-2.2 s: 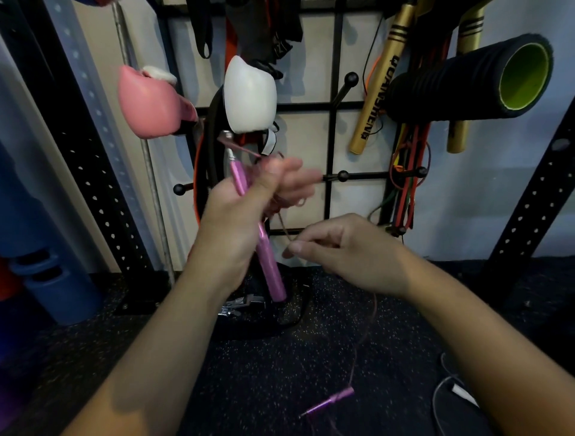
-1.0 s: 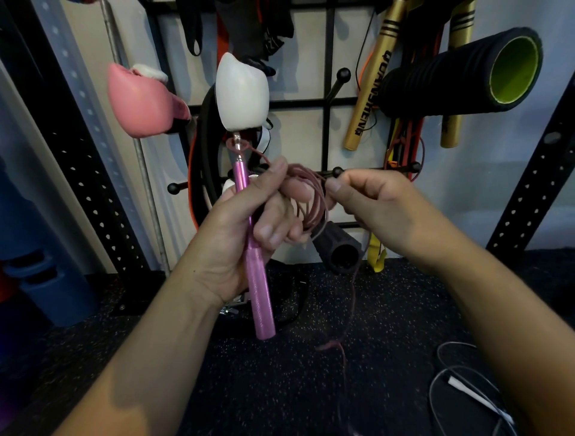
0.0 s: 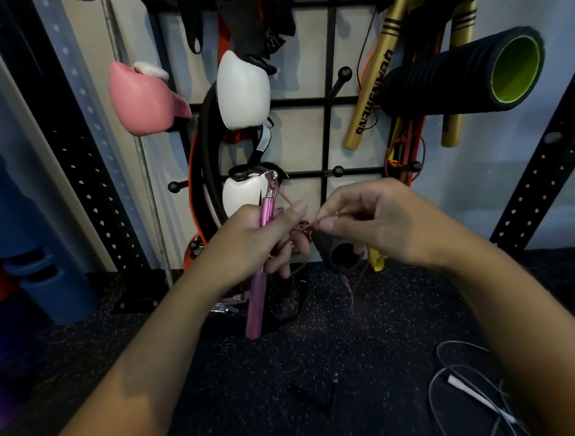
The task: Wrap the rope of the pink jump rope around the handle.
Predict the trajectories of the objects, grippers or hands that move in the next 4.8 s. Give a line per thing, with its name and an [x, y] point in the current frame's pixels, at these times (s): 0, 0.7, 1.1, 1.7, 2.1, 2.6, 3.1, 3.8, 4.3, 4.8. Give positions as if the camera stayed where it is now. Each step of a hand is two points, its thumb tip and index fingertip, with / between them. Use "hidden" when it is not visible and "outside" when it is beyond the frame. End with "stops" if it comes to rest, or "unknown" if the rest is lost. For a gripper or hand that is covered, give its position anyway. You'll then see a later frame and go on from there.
pink jump rope: [266, 225] [247, 230] [239, 217] [267, 228] [257, 222] [238, 249] [235, 233] [263, 232] [269, 220] [278, 239]
left hand: [305, 207]/[295, 254] [285, 177]/[311, 209] [249, 151]/[286, 152] [315, 226]/[311, 252] [304, 212]/[310, 244] [291, 202]/[296, 233] [254, 180]/[273, 196] [315, 221]/[315, 254] [295, 210]/[298, 238] [327, 249]/[320, 268]
right hand: [317, 225]/[325, 226] [329, 183]/[338, 215] [298, 239]/[293, 263] [309, 221]/[320, 226] [311, 215]/[314, 223] [333, 209]/[316, 204] [286, 263]/[274, 271] [323, 204]/[329, 210] [301, 266]/[289, 267] [318, 237]/[325, 234]

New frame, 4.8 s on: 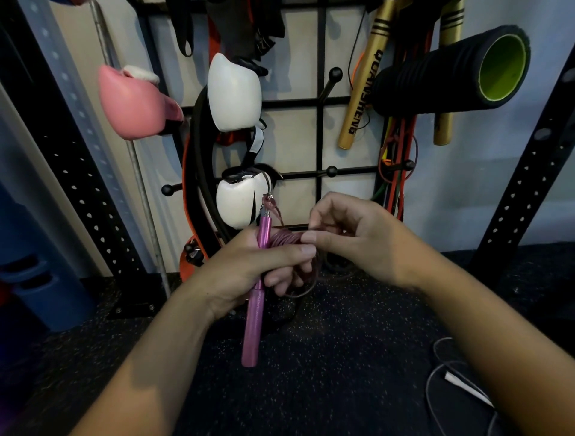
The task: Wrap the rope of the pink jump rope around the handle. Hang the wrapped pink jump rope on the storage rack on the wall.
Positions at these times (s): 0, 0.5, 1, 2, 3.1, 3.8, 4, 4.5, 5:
pink jump rope: [267, 241] [272, 255] [301, 222] [403, 186] [349, 64] [341, 75] [340, 83] [331, 103] [329, 103]
left hand: [316, 250]/[309, 269] [314, 234]/[314, 252] [335, 190]/[331, 238] [358, 188]/[349, 169] [337, 58]/[338, 60] [327, 66]/[332, 65] [325, 71]/[331, 72] [319, 89]/[318, 93] [317, 101]/[313, 92]
right hand: [307, 238]/[315, 235] [318, 223]/[295, 210] [329, 213]/[310, 239] [380, 177]/[358, 152] [343, 61]/[340, 56] [342, 64]/[332, 70] [342, 72]/[330, 80] [331, 98]/[336, 99] [334, 106]/[336, 102]

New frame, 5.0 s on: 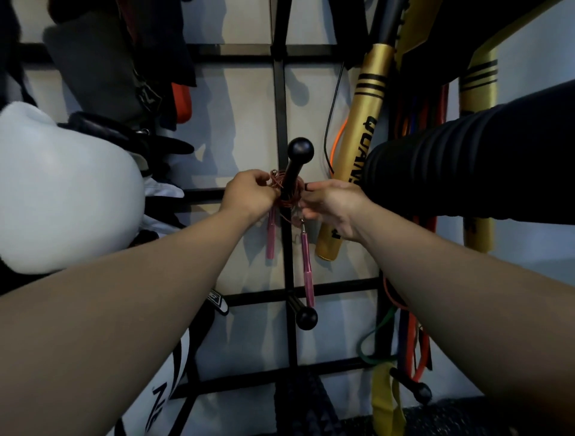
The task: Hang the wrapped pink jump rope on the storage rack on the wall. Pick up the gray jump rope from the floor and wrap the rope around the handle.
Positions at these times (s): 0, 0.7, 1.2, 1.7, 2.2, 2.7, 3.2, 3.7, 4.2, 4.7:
left hand: [276, 191]/[270, 178] [361, 223]/[369, 194] unknown

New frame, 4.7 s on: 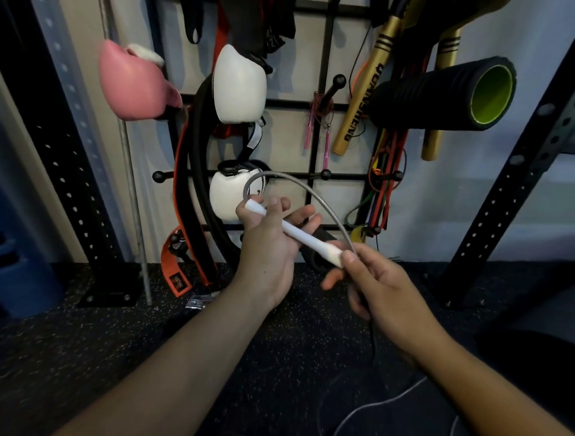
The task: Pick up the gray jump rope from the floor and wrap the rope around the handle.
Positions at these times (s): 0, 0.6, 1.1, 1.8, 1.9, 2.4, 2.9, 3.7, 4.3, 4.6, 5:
gray jump rope with white handle: [298, 229] [320, 277] [332, 274] [328, 227] [330, 243] [333, 295] [328, 250] [334, 237] [326, 309] [332, 304] [333, 234]
left hand: [276, 195]/[276, 191] [345, 286]/[341, 266] [334, 223]/[339, 218] [292, 195]/[285, 189] [310, 216]/[305, 210] [355, 245]/[360, 286] [294, 188]/[312, 221] [321, 224]/[311, 212] [356, 318]/[351, 299] [363, 285]/[367, 277] [308, 191]/[324, 207]
right hand: [346, 253]/[327, 240] [340, 262]/[328, 263] [360, 242]/[351, 251] [361, 239]/[359, 263] [354, 254]/[355, 275] [353, 265]/[353, 292] [401, 217]/[369, 250] [367, 238]/[367, 256] [335, 281]/[352, 272] [355, 244]/[358, 259] [386, 223]/[345, 257]

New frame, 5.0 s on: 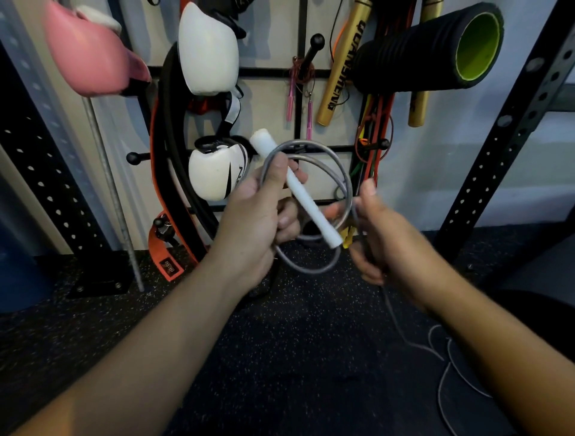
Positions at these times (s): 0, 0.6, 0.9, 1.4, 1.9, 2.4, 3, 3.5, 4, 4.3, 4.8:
gray jump rope with white handle: [305, 200] [311, 249] [306, 254] [304, 263] [284, 173] [307, 191] [299, 265] [296, 278] [297, 199] [304, 204] [295, 276]
left hand: [279, 157]/[299, 174] [301, 260]/[313, 194] [325, 246]/[319, 238] [330, 247]/[324, 248] [253, 146]/[265, 172] [285, 183]/[286, 173] [316, 291]/[314, 260] [327, 285]/[314, 275] [287, 164]/[291, 180] [294, 175]/[298, 190] [313, 282]/[316, 243]
right hand: [362, 185]/[323, 225] [327, 223]/[342, 256] [326, 205]/[326, 240] [327, 200]/[332, 245] [372, 176]/[330, 220] [338, 198]/[334, 211] [306, 262]/[322, 253] [304, 248]/[319, 243] [366, 176]/[325, 223] [337, 190]/[322, 213] [295, 239]/[292, 208]

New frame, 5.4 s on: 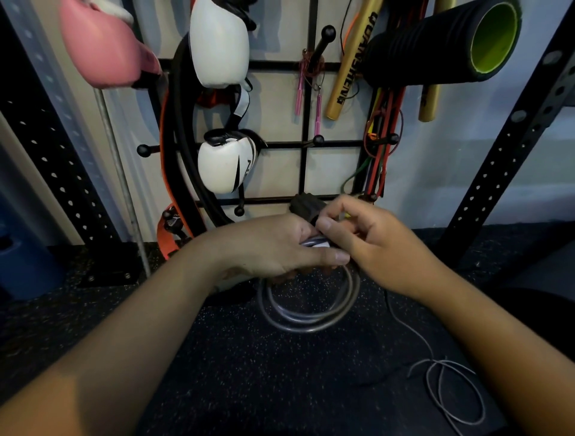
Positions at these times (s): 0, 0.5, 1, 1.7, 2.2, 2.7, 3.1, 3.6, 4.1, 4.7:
gray jump rope with white handle: [309, 279] [295, 169] [314, 191] [327, 250] [320, 273] [316, 199] [323, 239] [320, 283] [320, 204] [305, 188]
left hand: [346, 255]/[324, 264] [246, 129]/[268, 160] [294, 172]/[307, 195] [333, 284]/[349, 202] [346, 288]/[339, 264] [314, 176]/[306, 182] [333, 247]/[316, 161] [361, 265]/[345, 262] [287, 135]/[291, 179] [297, 178]/[291, 172]
right hand: [323, 220]/[320, 230] [361, 189]/[314, 219] [328, 202]/[327, 210] [322, 253]/[329, 254] [320, 243]/[337, 240] [347, 187]/[328, 207] [331, 219]/[325, 219] [323, 220]/[337, 216] [390, 172]/[370, 220] [325, 212]/[325, 220]

